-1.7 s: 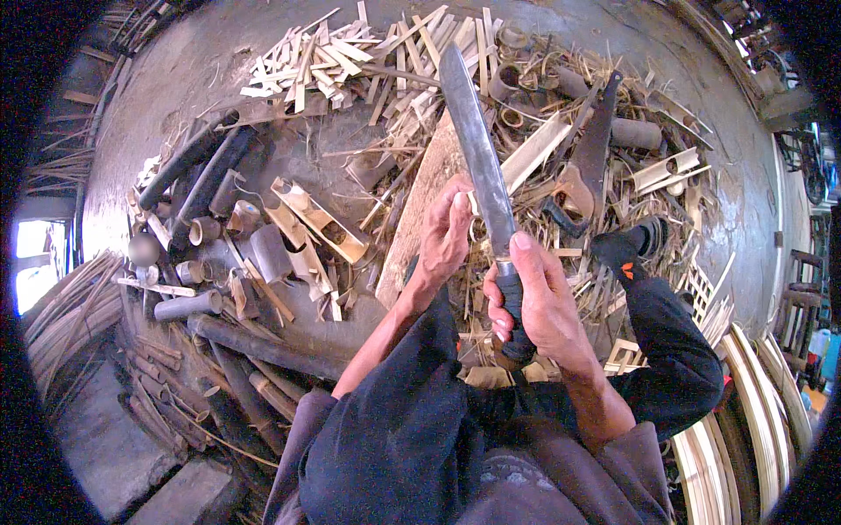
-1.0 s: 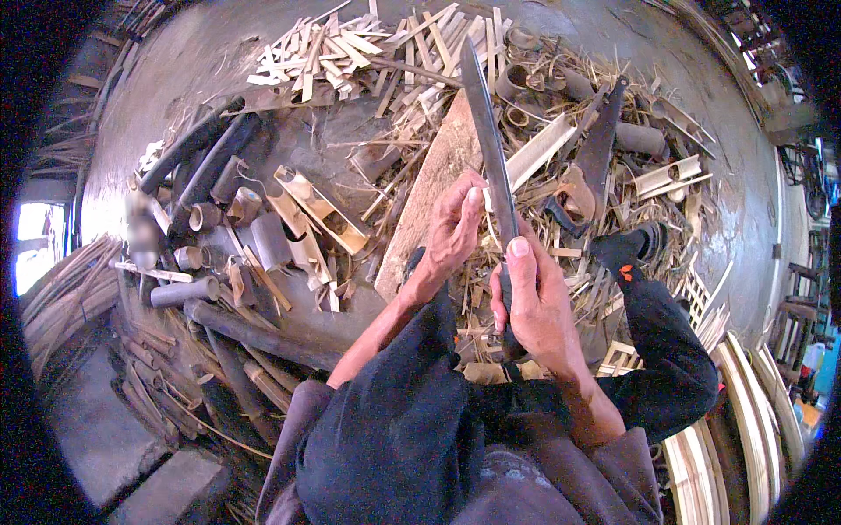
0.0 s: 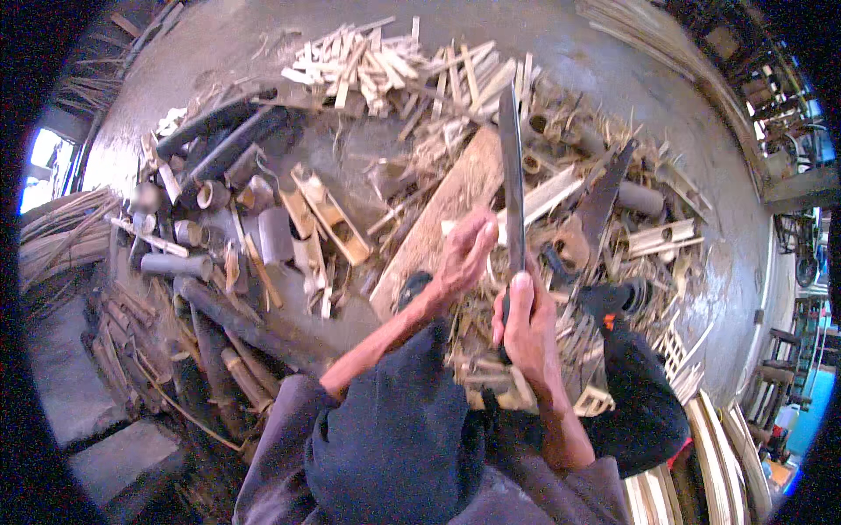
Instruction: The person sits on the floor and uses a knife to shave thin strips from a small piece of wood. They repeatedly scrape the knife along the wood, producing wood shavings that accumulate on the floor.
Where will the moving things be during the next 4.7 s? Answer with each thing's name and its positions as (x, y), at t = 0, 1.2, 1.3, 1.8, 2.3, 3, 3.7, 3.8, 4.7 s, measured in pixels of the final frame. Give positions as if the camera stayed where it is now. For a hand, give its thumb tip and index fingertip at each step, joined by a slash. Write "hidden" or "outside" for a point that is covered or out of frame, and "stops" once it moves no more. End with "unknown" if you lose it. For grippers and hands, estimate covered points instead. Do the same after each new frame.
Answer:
large knife with black handle: (514, 217) (475, 213) (481, 215) (489, 204) (424, 205) (381, 229) (388, 247) (390, 251) (409, 258)
thin bamboo strip: (501, 231) (484, 209) (482, 219) (488, 212) (441, 209) (406, 235) (426, 246) (425, 247) (425, 253)
left hand: (492, 223)/(494, 235) (500, 208)/(495, 174) (509, 195)/(503, 169) (525, 176)/(516, 160) (456, 178)/(440, 156) (397, 195)/(385, 196) (400, 232)/(377, 221) (399, 237)/(382, 228) (367, 230)/(357, 228)
right hand: (521, 278)/(516, 245) (479, 247)/(482, 228) (479, 253)/(485, 233) (493, 246)/(500, 225) (421, 258)/(431, 247) (389, 285)/(390, 271) (403, 296)/(407, 289) (400, 302)/(401, 293) (411, 306)/(411, 298)

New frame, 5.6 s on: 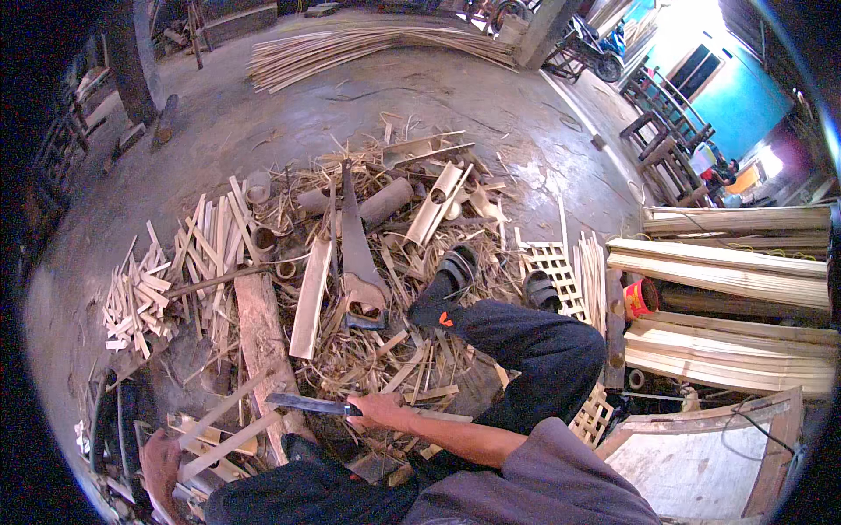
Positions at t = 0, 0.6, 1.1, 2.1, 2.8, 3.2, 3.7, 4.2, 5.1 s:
large knife with black handle: (322, 406) (281, 453) (255, 440) (308, 405) (312, 391) (329, 391) (319, 392) (317, 390) (265, 432)
thin bamboo strip: (223, 408) (221, 414) (236, 418) (225, 426) (233, 428) (167, 309) hidden hidden hidden
thin pale bamboo strip: (230, 445) (230, 445) (230, 445) (230, 445) (230, 445) (230, 445) (234, 441) (219, 422) (241, 425)
left hand: (176, 444)/(168, 436) (188, 426)/(207, 434) (200, 437)/(220, 437) (204, 431)/(217, 425) (196, 442)/(210, 431) (191, 349)/(200, 341) (227, 434)/(223, 438) (226, 419)/(193, 442) (229, 432)/(242, 440)
right hand: (350, 419)/(356, 405) (291, 453)/(295, 445) (298, 456)/(312, 451) (328, 414)/(344, 414) (333, 404)/(341, 400) (338, 402)/(346, 388) (337, 407)/(351, 400) (337, 407)/(352, 411) (295, 446)/(304, 443)

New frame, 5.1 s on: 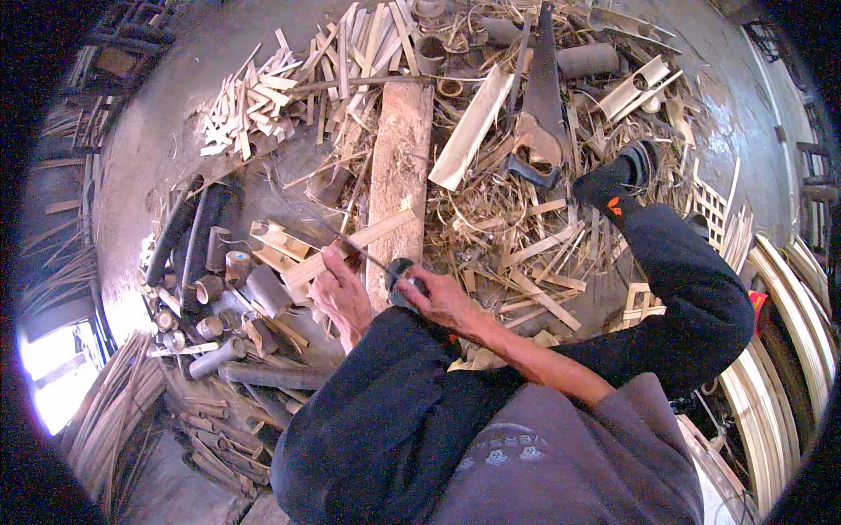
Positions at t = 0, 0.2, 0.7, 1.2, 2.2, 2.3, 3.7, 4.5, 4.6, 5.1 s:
large knife with black handle: (371, 259) (443, 245) (406, 252) (396, 256) (433, 233) (424, 239) (394, 257) (408, 232) (385, 252) (443, 242)
thin pale bamboo strip: (348, 247) (341, 247) (343, 254) (342, 254) (355, 262) (346, 267) (360, 248) (353, 249) stops
left hand: (326, 251)/(338, 262) (320, 247)/(338, 246) (316, 252)/(334, 248) (330, 253)/(331, 247) (333, 249)/(332, 244) (333, 247)/(332, 241) (307, 266)/(329, 272) (301, 267)/(321, 264) (310, 263)/(327, 262) (310, 256)/(322, 249)
right hand: (400, 285)/(409, 283) (448, 264)/(462, 261) (428, 278)/(441, 275) (426, 277)/(437, 273) (453, 256)/(465, 257) (448, 263)/(464, 268) (414, 280)/(428, 277) (429, 264)/(444, 263) (432, 267)/(444, 264) (449, 263)/(464, 255)

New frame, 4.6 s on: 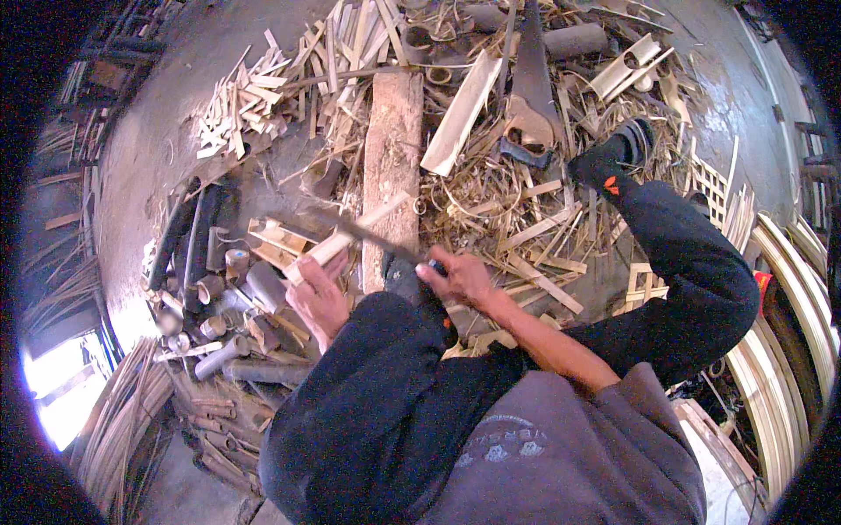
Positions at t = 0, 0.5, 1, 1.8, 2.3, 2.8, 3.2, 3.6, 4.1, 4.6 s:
large knife with black handle: (381, 241) (440, 229) (384, 251) (434, 213) (438, 220) (457, 231) (461, 217) (448, 163) (354, 169) (349, 174)
thin pale bamboo strip: (344, 236) (344, 234) (343, 233) (293, 140) hidden hidden hidden hidden hidden hidden
split bamboo half-section: (460, 114) (460, 114) (460, 114) (460, 114) (465, 106) (469, 105) (398, 102) (342, 155) (368, 156) (377, 156)
left hand: (305, 253)/(323, 252) (305, 246)/(317, 240) (299, 263)/(306, 252) (251, 218)/(267, 198) (473, 170)/(456, 143) (453, 148)/(451, 133) (399, 165)/(387, 150) (356, 172)/(345, 165) (379, 177)/(368, 175) (379, 190)/(372, 178)
right hand: (428, 254)/(441, 251) (446, 250)/(462, 242) (411, 270)/(429, 269) (450, 231)/(458, 238) (452, 239)/(471, 238) (457, 242)/(470, 245) (467, 234)/(475, 240) (465, 212)/(468, 218) (393, 210)/(383, 186) (401, 224)/(406, 187)

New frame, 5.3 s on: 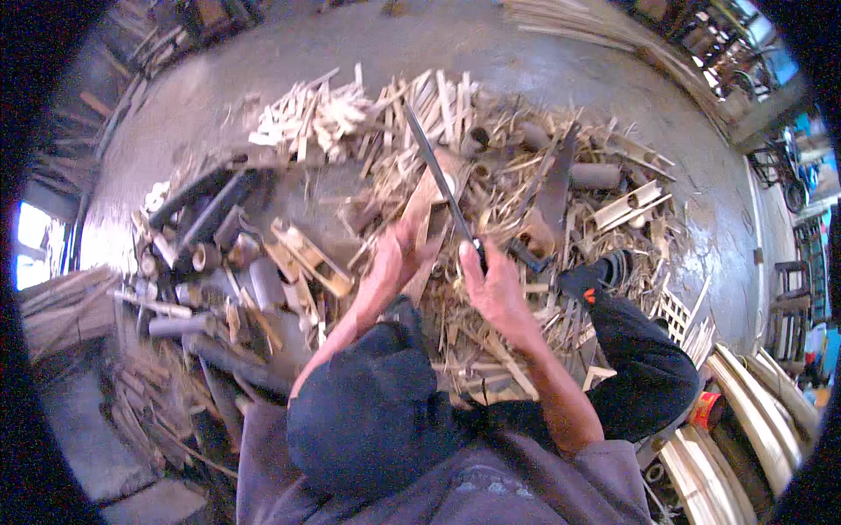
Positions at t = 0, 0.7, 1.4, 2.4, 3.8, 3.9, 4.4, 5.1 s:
large knife with black handle: (449, 199) (487, 260) (423, 243) (415, 255) (407, 249) (419, 232) (409, 245) (419, 238)
split bamboo half-section: (438, 203) (497, 215) stops
narrow bamboo slat with dark skin: hidden (372, 152) (383, 225) (412, 234) (414, 230) (409, 241) (405, 237) (402, 224)
left hand: (436, 251)/(421, 228) (382, 157)/(392, 162) (392, 256)/(392, 257) (392, 263)/(404, 272) (392, 267)/(402, 265) (387, 274)/(400, 268) (398, 262)/(406, 264) (394, 267)/(395, 279)
right hand: (464, 251)/(474, 253) (488, 284)/(498, 279) (457, 267)/(468, 252) (457, 270)/(465, 258) (453, 267)/(461, 256) (459, 257)/(468, 251) (454, 274)/(462, 262) (452, 268)/(458, 254)

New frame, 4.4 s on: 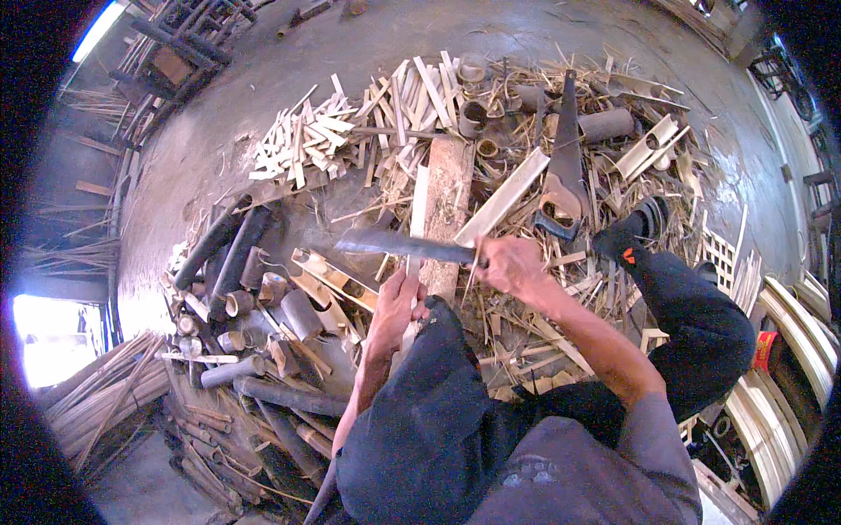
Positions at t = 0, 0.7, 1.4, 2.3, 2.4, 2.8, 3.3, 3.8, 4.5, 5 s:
large knife with black handle: (423, 248) (432, 238) (526, 195) (401, 260) (407, 253) (445, 214) (552, 179) (498, 267) (459, 214) (447, 223)
narrow bamboo slat with dark skin: (415, 243) (407, 231) (420, 276) (411, 232) (413, 235) (411, 252) (391, 268) (371, 240) (397, 217) (439, 243)
left hand: (414, 272)/(424, 270) (410, 279)/(415, 291) (404, 328)/(416, 317) (418, 268)/(420, 272) (420, 276)/(423, 273) (418, 304)/(414, 279) (394, 327)/(394, 303) (367, 225)/(359, 214) (410, 213)/(417, 203) (449, 248)/(440, 241)
right hand: (477, 268)/(484, 252) (474, 261)/(477, 244) (517, 207)/(526, 204) (459, 267)/(461, 249) (461, 259)/(462, 241) (487, 240)/(495, 230) (545, 194)/(560, 192) (498, 302)/(508, 312) (474, 261)/(471, 220) (472, 253)/(462, 278)

